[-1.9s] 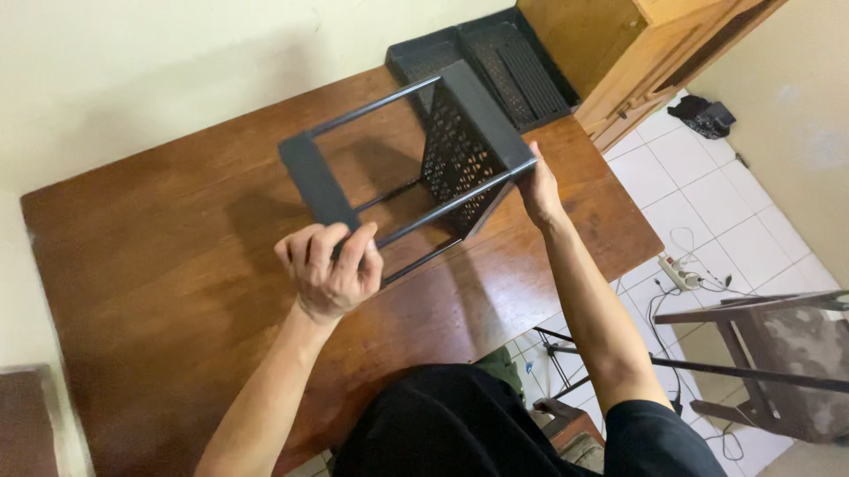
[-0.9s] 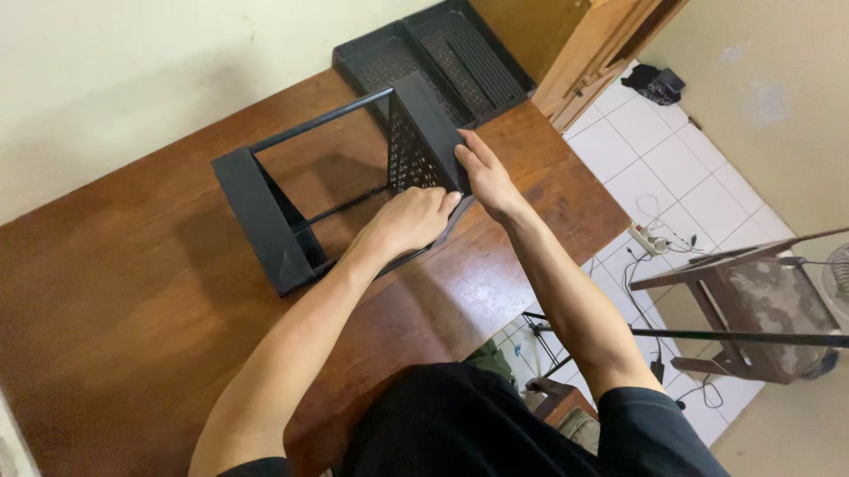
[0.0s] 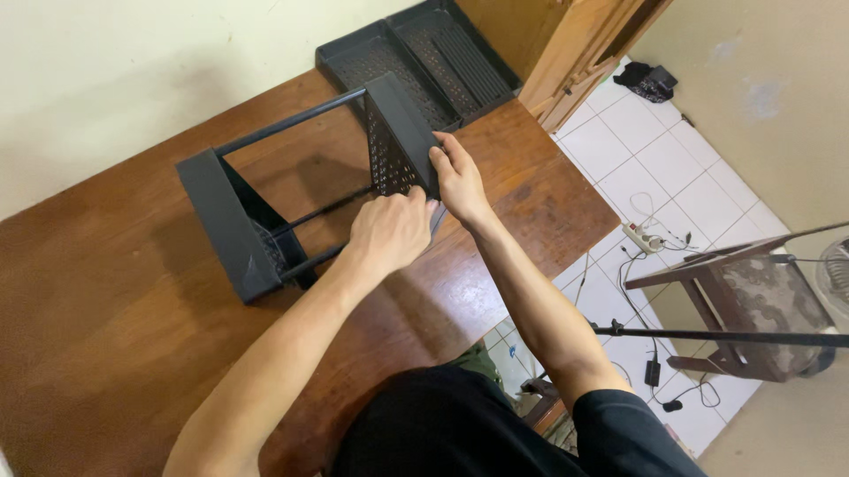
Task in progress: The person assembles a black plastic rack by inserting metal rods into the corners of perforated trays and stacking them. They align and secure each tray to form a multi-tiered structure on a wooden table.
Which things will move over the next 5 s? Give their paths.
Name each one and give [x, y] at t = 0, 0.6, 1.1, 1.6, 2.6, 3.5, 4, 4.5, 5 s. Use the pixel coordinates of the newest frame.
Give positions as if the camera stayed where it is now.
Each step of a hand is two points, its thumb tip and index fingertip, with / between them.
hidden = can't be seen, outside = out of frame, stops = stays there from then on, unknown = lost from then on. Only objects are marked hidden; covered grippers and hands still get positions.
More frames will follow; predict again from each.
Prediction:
black two-tier plastic rack: [312, 187] [292, 210] [251, 201] [227, 194] [224, 186] [270, 205] [269, 188] stops
left hand: [430, 206]/[410, 214] [406, 241]/[383, 246] [169, 242]/[181, 238] [188, 222]/[219, 219] [186, 206]/[222, 206] [335, 263]/[312, 227] [357, 190]/[345, 185] [363, 181]/[356, 172] [372, 168]/[361, 179]
right hand: [434, 149]/[426, 138] [417, 197]/[421, 159] [317, 265]/[289, 237] [278, 277]/[268, 258] [263, 265]/[260, 257] [389, 173]/[362, 112] [365, 128]/[337, 87] stops

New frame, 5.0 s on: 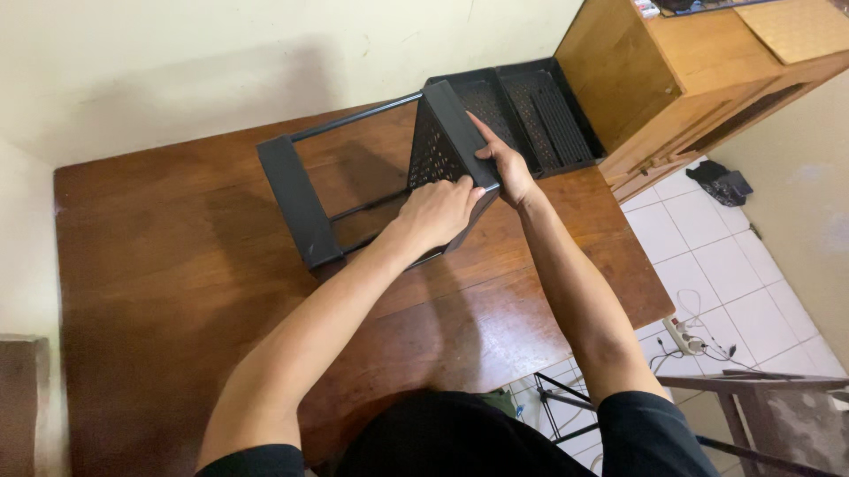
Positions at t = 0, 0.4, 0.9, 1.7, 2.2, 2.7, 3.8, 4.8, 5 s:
black two-tier plastic rack: [378, 179] [372, 190] [376, 186] [375, 190] [358, 184] [382, 213] [359, 239] [375, 234] [376, 232]
left hand: [481, 190]/[463, 197] [471, 195]/[453, 217] [482, 197]/[464, 205] [272, 206]/[283, 171] [301, 221]/[240, 181] [284, 277]/[272, 248] [267, 239]/[213, 217] [236, 140]/[230, 160] [244, 144]/[231, 170]
right hand: [484, 152]/[466, 115] [480, 159]/[463, 122] [484, 158]/[469, 127] [482, 164]/[470, 128] [464, 162]/[450, 115] [494, 176]/[501, 141] [455, 219]/[474, 172] [435, 127]/[436, 132] [428, 138]/[430, 148]

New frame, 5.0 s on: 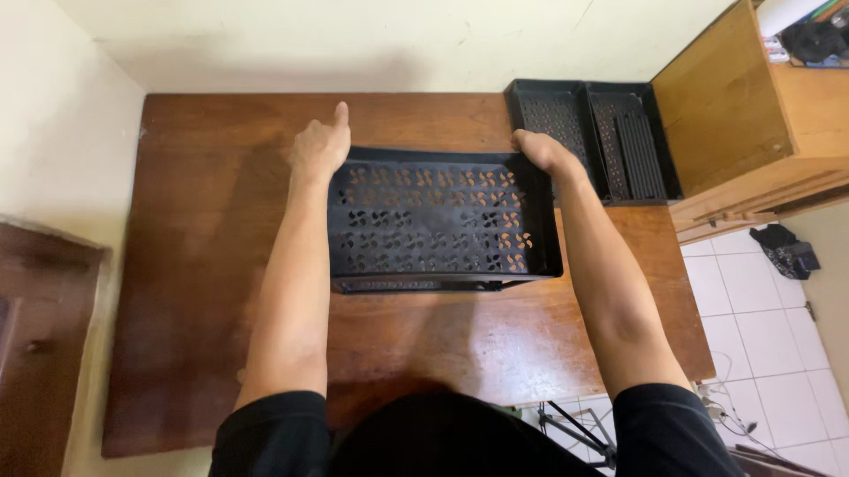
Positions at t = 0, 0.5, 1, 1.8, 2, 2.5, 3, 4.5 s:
black two-tier plastic rack: [440, 219] [419, 208] [428, 154] [432, 169] [431, 172] [440, 172] [440, 186] [475, 193]
left hand: [341, 105]/[318, 128] [307, 142]/[306, 137] [338, 195]/[338, 166] [347, 258]/[343, 249] [352, 261]/[345, 259] [349, 230]/[348, 254] [356, 229]/[341, 248] [423, 246]/[401, 259]
right hand: [515, 135]/[512, 146] [529, 148]/[528, 115] [534, 169]/[538, 145] [509, 240]/[514, 230] [506, 243]/[510, 238] [512, 229]/[512, 247] [510, 230]/[519, 246] [487, 250]/[497, 263]

